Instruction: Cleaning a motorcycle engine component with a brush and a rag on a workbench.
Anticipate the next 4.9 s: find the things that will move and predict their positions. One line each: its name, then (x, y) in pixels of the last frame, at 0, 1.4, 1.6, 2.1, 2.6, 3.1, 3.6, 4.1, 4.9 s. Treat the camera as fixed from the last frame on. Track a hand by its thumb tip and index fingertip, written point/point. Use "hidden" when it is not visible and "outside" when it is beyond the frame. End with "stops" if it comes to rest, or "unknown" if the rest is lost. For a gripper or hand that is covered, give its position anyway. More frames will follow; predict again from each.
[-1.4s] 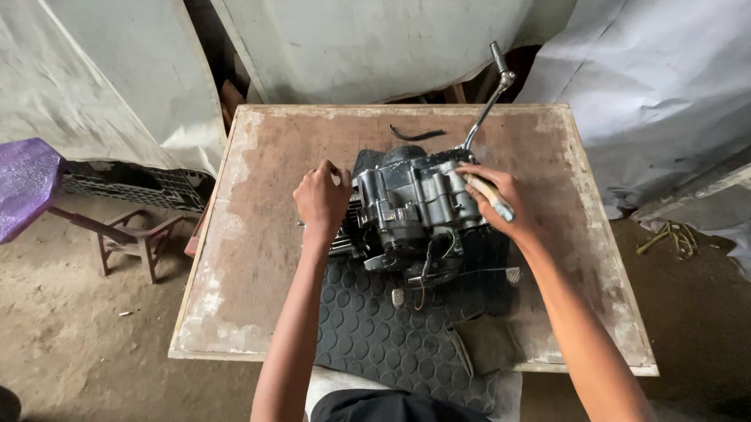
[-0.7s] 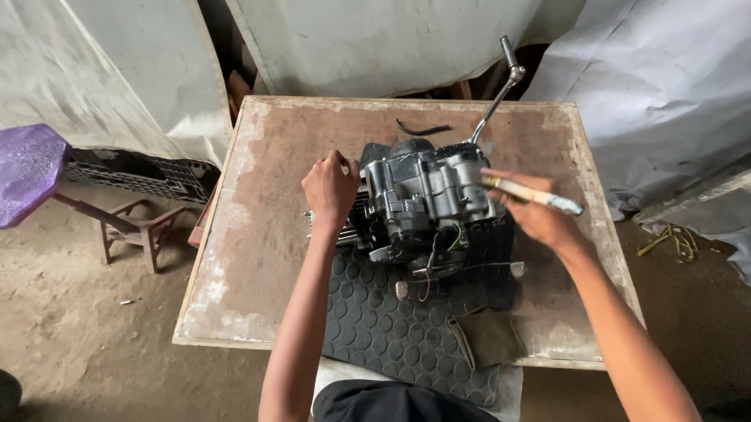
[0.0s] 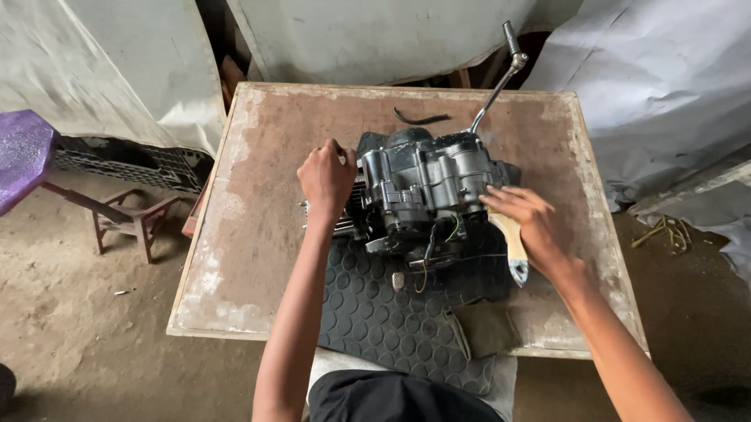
wooden-handled paintbrush: (508, 232) (524, 204) (522, 225) (501, 154) (503, 205) (447, 171) (438, 160) (425, 156) (426, 159)
left hand: (344, 152)/(338, 161) (343, 153)/(338, 161) (343, 152)/(338, 160) (343, 153)/(337, 160) (394, 179)/(386, 162) (474, 187)/(458, 171) (453, 163)/(446, 164) (446, 164)/(443, 147) (444, 161)/(443, 147)
right hand: (489, 219)/(483, 201) (512, 181)/(511, 176) (500, 204)/(500, 202) (473, 142)/(472, 139) (477, 199)/(475, 194) (512, 168)/(502, 151) (508, 192)/(511, 187) (524, 193)/(517, 189) (507, 199)/(508, 186)

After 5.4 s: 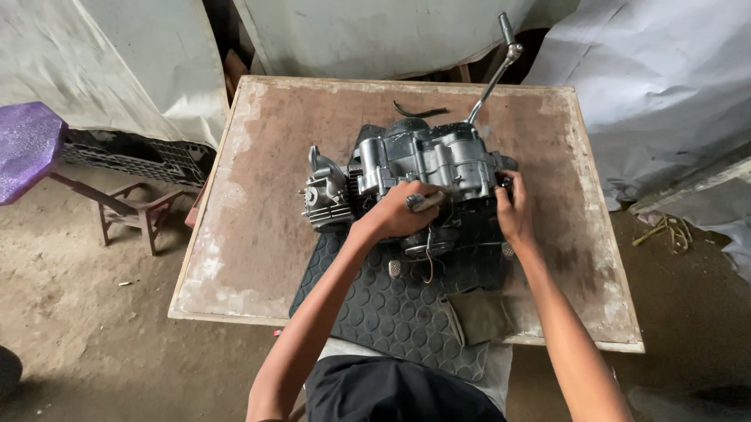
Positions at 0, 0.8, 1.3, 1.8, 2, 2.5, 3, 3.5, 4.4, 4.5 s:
wooden-handled paintbrush: (427, 202) (441, 180) (455, 217) (480, 237) (494, 227) (485, 226) (499, 195) (489, 227) (499, 147) (538, 150)
left hand: (440, 212)/(443, 198) (437, 199)/(434, 185) (461, 233)/(455, 223) (476, 231)/(496, 212) (477, 243)/(499, 212) (477, 221)/(494, 200) (477, 201)/(505, 173) (477, 247)/(473, 238) (422, 172)/(413, 145) (412, 167)/(393, 136)
right hand: (494, 186)/(497, 172) (496, 186)/(500, 171) (496, 188)/(500, 172) (499, 184)/(498, 170) (501, 184)/(498, 170) (501, 184)/(499, 170) (501, 183)/(496, 169) (501, 183)/(500, 170) (482, 158)/(496, 167) (524, 139)/(552, 139)

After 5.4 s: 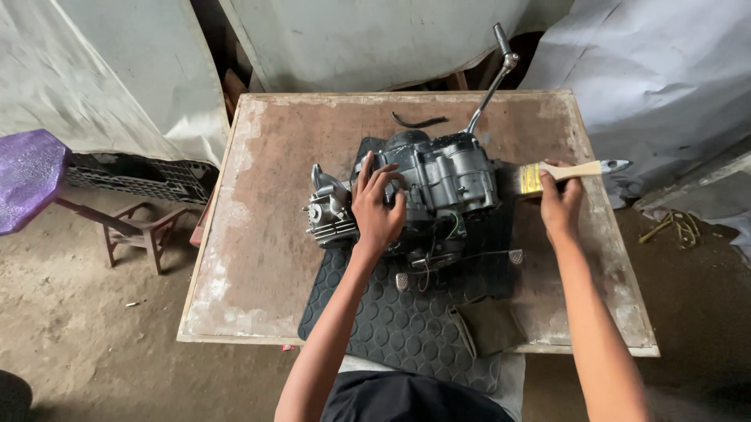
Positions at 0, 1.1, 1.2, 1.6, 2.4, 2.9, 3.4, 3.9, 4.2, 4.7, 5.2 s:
wooden-handled paintbrush: (556, 175) (455, 159) (448, 172) (458, 185) (389, 109) (403, 101) (393, 121) (401, 122) (391, 114) (376, 134) (375, 139)
left hand: (402, 192)/(404, 180) (402, 193)/(360, 161) (400, 194)/(359, 159) (407, 195)/(363, 159) (399, 144)/(382, 134) (404, 140)/(388, 108) (394, 160)/(382, 142) (404, 163)/(397, 139) (394, 144)/(383, 129) (398, 149)/(390, 135) (396, 161)/(391, 145)
right hand: (542, 172)/(546, 163) (438, 151)/(441, 144) (435, 164)/(433, 159) (439, 185)/(432, 176) (452, 152)/(451, 147) (448, 162)/(452, 150) stops

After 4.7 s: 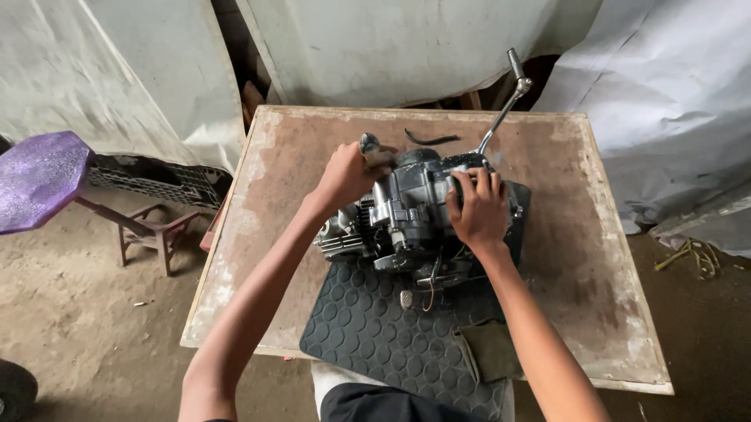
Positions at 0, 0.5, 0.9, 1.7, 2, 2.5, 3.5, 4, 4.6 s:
wooden-handled paintbrush: (377, 155) (376, 160) (369, 146) (370, 150) (372, 146) (363, 154) (350, 166) (341, 141) (355, 161)
left hand: (398, 171)/(391, 156) (395, 183)/(392, 166) (398, 157)/(389, 150) (394, 176)/(388, 159) (393, 171)/(389, 153) (382, 170)/(383, 157) (380, 182)/(381, 169) (376, 155)/(372, 144) (396, 171)/(394, 156)

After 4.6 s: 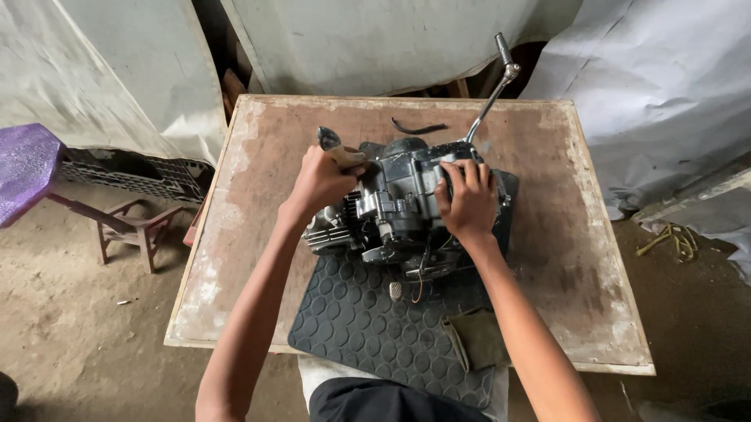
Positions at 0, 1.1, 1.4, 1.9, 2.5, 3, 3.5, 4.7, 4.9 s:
wooden-handled paintbrush: (343, 155) (365, 158) (357, 166) (338, 159) (337, 165) (339, 185) (350, 193) (331, 171) (331, 179)
left hand: (385, 164)/(383, 149) (396, 174)/(389, 159) (384, 191)/(377, 176) (360, 190)/(349, 177) (356, 176)/(349, 161) (351, 187)/(350, 170) (357, 206)/(355, 185) (349, 168)/(341, 162) (341, 177)/(333, 172)

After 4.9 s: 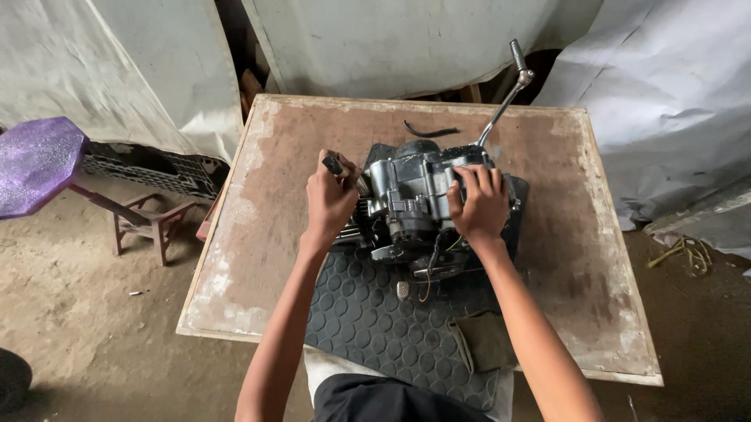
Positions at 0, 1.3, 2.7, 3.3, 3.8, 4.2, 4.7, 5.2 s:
wooden-handled paintbrush: (345, 175) (342, 177) (361, 195) (347, 217) (360, 188) (359, 210) (346, 239) (364, 208)
left hand: (355, 173)/(347, 168) (355, 177)/(344, 151) (348, 200)/(347, 184) (340, 223)/(334, 205) (343, 187)/(345, 181) (350, 222)/(345, 208) (334, 246)/(328, 233) (347, 202)/(350, 197)

